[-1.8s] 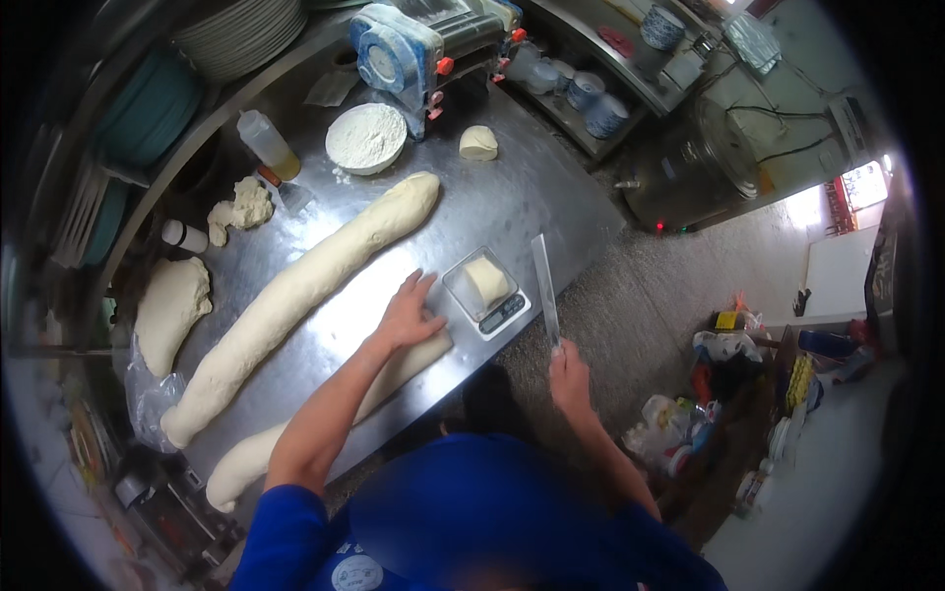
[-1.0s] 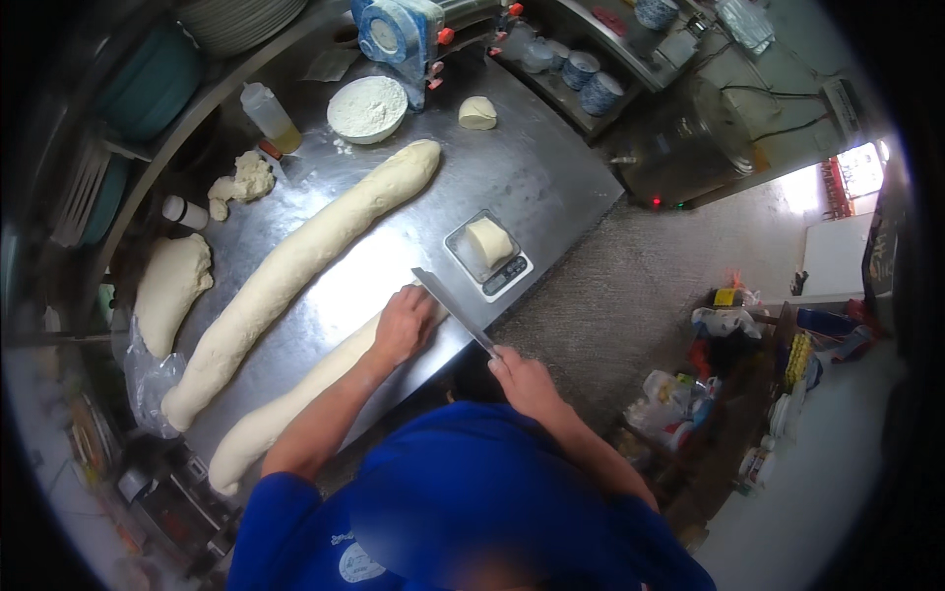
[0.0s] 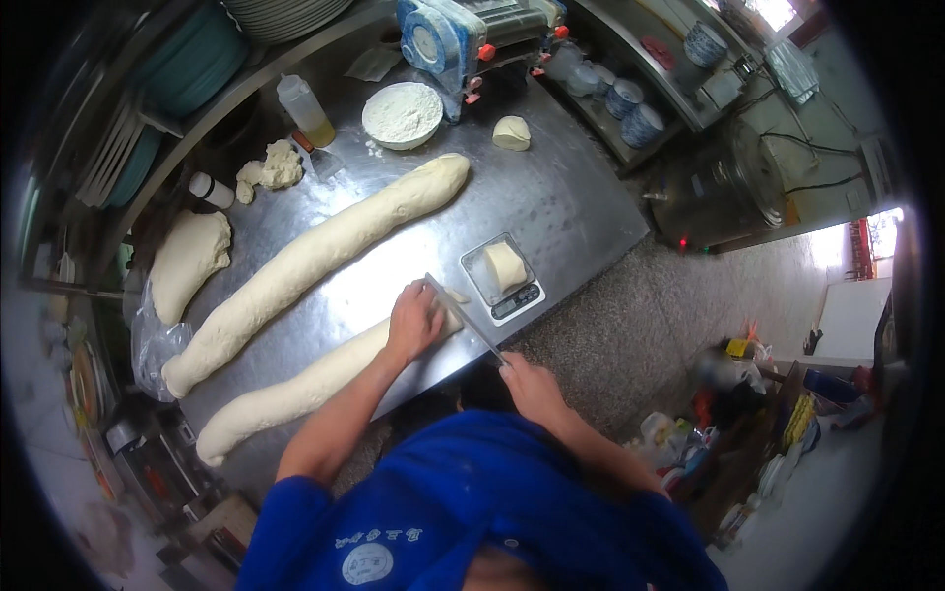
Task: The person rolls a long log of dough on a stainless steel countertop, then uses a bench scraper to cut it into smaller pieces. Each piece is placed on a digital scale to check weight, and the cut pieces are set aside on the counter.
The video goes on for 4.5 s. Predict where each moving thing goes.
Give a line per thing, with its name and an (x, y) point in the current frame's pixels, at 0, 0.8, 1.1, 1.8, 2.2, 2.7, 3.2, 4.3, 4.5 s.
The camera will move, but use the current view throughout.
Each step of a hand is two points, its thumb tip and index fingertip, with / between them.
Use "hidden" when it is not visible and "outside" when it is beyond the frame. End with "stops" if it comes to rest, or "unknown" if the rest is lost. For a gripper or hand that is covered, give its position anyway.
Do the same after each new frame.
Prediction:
steel cleaver: (465, 316) (552, 299) (558, 299) (576, 299) (577, 296) (572, 291) (580, 289) (585, 288) (508, 308)
cut dough piece: (503, 266) (503, 266) (503, 266) (503, 266) (503, 266) (503, 266) (516, 270) (561, 152) (556, 153)
thin dough slice: (458, 298) (463, 301) (464, 302) (514, 254) (505, 256) (505, 256) hidden hidden hidden
left hand: (437, 315)/(439, 298) (456, 283)/(449, 281) (463, 290)/(454, 285) (507, 257)/(508, 249) (476, 257)/(485, 236) (470, 263)/(473, 245) (508, 281)/(519, 241) (555, 183)/(543, 149) (469, 237)/(457, 216)
right hand: (503, 368)/(506, 357) (561, 370)/(553, 364) (568, 371)/(558, 365) (579, 371)/(566, 369) (579, 368)/(567, 363) (577, 363)/(564, 358) (583, 362)/(571, 363) (592, 354)/(583, 358) (533, 375)/(527, 364)

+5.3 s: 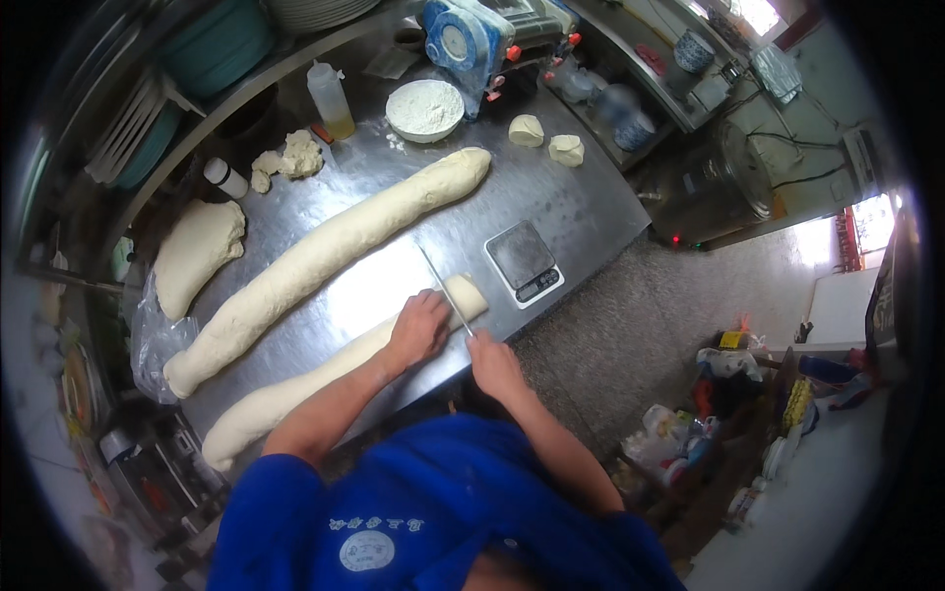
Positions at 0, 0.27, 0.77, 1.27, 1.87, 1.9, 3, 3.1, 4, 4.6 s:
steel cleaver: (446, 291) (460, 313) (506, 276) (595, 283) (592, 268) (590, 267) (513, 258) (507, 254) (571, 259) (596, 263)
cut dough piece: (465, 297) (465, 297) (478, 300) (528, 255) (525, 252) (525, 252) (525, 252) (525, 252) (525, 252) (536, 245)
left hand: (442, 330)/(449, 312) (444, 329)/(452, 310) (470, 319)/(470, 268) (537, 265)/(509, 241) (473, 271)/(463, 269) (474, 271)/(465, 268) (496, 264)/(492, 265) (496, 267)/(491, 268) (499, 250)/(490, 244) (536, 257)/(538, 222)
right hand: (473, 346)/(480, 341) (479, 355)/(485, 352) (527, 339)/(520, 341) (598, 341)/(585, 349) (601, 326)/(588, 341) (600, 325)/(587, 341) (534, 307)/(533, 307) (527, 300)/(529, 305) (585, 317)/(574, 330) (606, 323)/(593, 336)

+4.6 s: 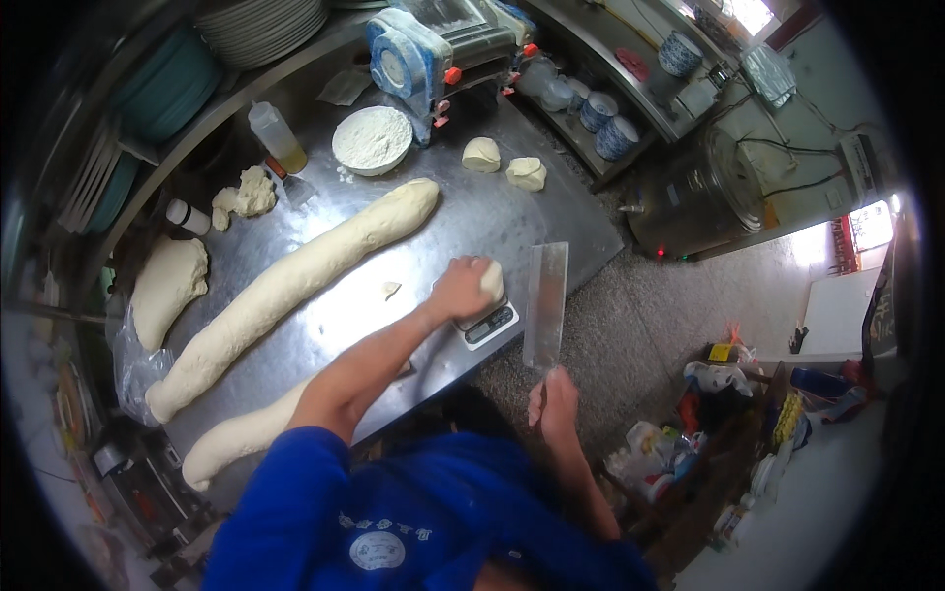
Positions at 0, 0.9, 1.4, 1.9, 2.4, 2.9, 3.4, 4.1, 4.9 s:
steel cleaver: (545, 306) (387, 383) (368, 355) (368, 337) (518, 335) (557, 323) (546, 302) (533, 300) (488, 313)
cut dough piece: (489, 279) (490, 192) stops
small dough scrap: (390, 290) (390, 290) (390, 290) (390, 290) (390, 290) (390, 290) (398, 294) (410, 300) (462, 284)
cut dough piece: hidden hidden (386, 351) (386, 351) (434, 334) (482, 287) (474, 285) stops
left hand: (487, 294)/(490, 255) (360, 373)/(358, 354) (368, 383)/(372, 368) (366, 383)/(371, 366) (415, 355)/(447, 323) (483, 309)/(475, 264) (386, 307)/(386, 293) (410, 309)/(403, 297) (461, 300)/(463, 294)
right hand: (553, 370)/(540, 383) (418, 440)/(420, 429) (392, 405)/(401, 398) (387, 385)/(397, 380) (518, 400)/(505, 408) (557, 387)/(544, 396) (550, 371)/(535, 381) (537, 373)/(525, 384) (507, 365)/(501, 380)

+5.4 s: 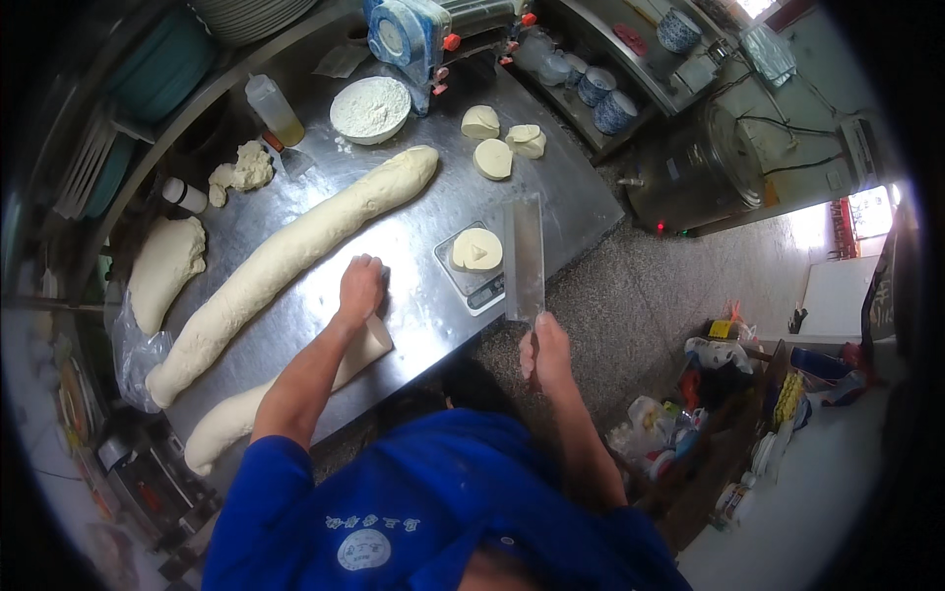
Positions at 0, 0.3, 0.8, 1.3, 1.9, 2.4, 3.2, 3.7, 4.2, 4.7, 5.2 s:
steel cleaver: (523, 260) (546, 261) (577, 241) (593, 250) (390, 338) (367, 368) (371, 308) (534, 295) (535, 263) (507, 289) (510, 304)
shorter dough log: (251, 405) (251, 405) (251, 405) (251, 405) (247, 407) (230, 417) stops
small dough scrap: (409, 263) (378, 272) (378, 272) (378, 272) (378, 272) (378, 272) (378, 272) (378, 272) (378, 272) (378, 272) (387, 266)
cut dough piece: (477, 250) (477, 250) (479, 202) (433, 129) stops
cut dough piece: hidden hidden hidden hidden hidden (366, 335) (366, 335) (425, 312) (495, 249) (459, 281) (459, 281)
left hand: (378, 275)/(379, 271) (445, 266)/(444, 233) (472, 213)/(465, 186) (453, 151)/(436, 132) (346, 307)/(343, 303) (353, 370)/(358, 358) (358, 365)/(367, 334) (417, 333)/(435, 296) (485, 267)/(495, 226) (431, 286)/(439, 239) (390, 271)/(380, 265)
right hand: (542, 315)/(530, 332) (560, 317)/(546, 331) (590, 301)/(577, 312) (602, 308)/(591, 321) (423, 396)/(423, 388) (390, 421)/(399, 412) (396, 373)/(400, 366) (531, 360)/(519, 362) (547, 313)/(546, 315) (530, 338)/(532, 342) (523, 362)/(515, 372)

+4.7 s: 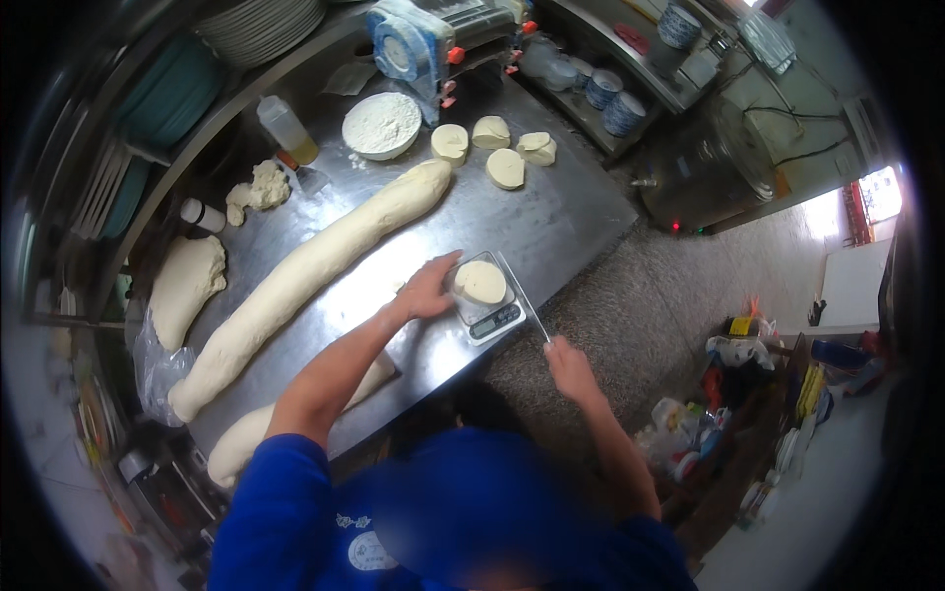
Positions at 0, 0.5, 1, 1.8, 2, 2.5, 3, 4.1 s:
steel cleaver: (524, 297) (528, 312) (536, 314) (526, 305) (531, 305) (568, 282) (642, 320) (373, 390)
shorter dough log: (254, 428) (254, 428) (254, 428) (254, 428) (254, 428) (254, 428) (254, 428) (230, 436)
small dough scrap: (400, 285) (405, 279) (473, 293) (468, 291) (468, 291) hidden hidden hidden
cut dough piece: (480, 282) (480, 282) (480, 282) (480, 282) (480, 282) (474, 296) (518, 94) (516, 108)
left hand: (449, 297)/(456, 251) (409, 285)/(398, 278) (468, 297)/(466, 284) (439, 290)/(440, 268) (447, 288)/(445, 266) (469, 309)/(477, 269) (532, 108)/(519, 89) (338, 379)/(336, 362)
right hand: (549, 344)/(551, 349) (543, 369)/(535, 379) (546, 376)/(535, 383) (541, 370)/(530, 372) (544, 368)/(534, 368) (581, 346)/(572, 357) (635, 374)/(627, 383) (396, 442)/(400, 429)

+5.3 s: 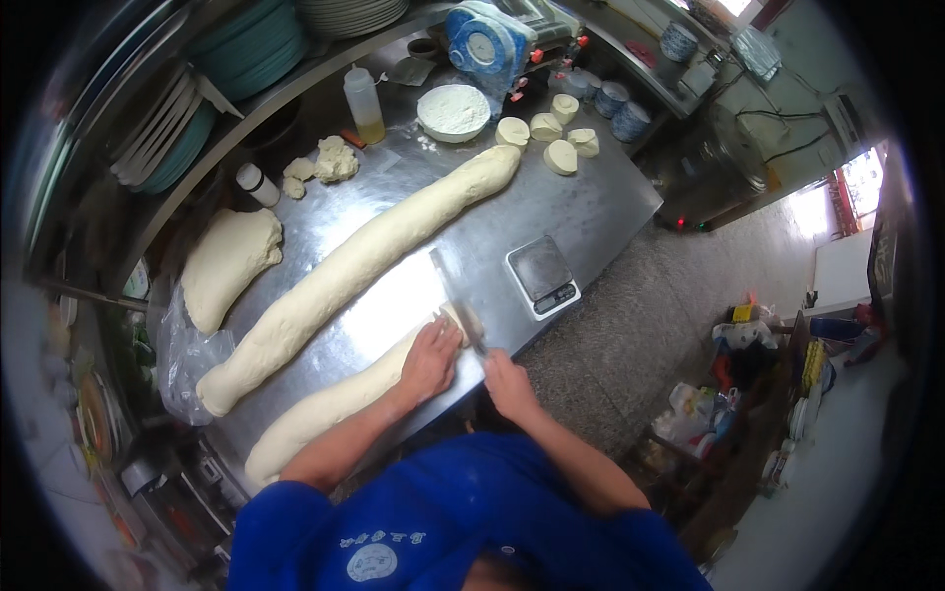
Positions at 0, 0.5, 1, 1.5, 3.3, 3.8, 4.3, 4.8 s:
steel cleaver: (458, 300) (612, 292) (623, 278) (608, 284) (664, 300) (517, 340) (513, 345) (486, 312)
shorter dough log: (337, 405) (337, 405) (337, 405) (337, 405) (337, 405) (390, 381) stops
cut dough piece: (456, 325) (494, 305) (545, 267) (544, 171) stops
left hand: (447, 361)/(459, 333) (490, 325)/(502, 292) (543, 283)/(539, 246) (448, 361)/(435, 311) (554, 204)/(538, 198) (488, 333)/(490, 319) stops
right hand: (486, 362)/(486, 354) (612, 352)/(602, 349) (629, 333)/(617, 334) (613, 341)/(601, 345) (661, 354)/(652, 361) (550, 384)/(546, 373) (540, 392)/(541, 385) (513, 358)/(518, 354)

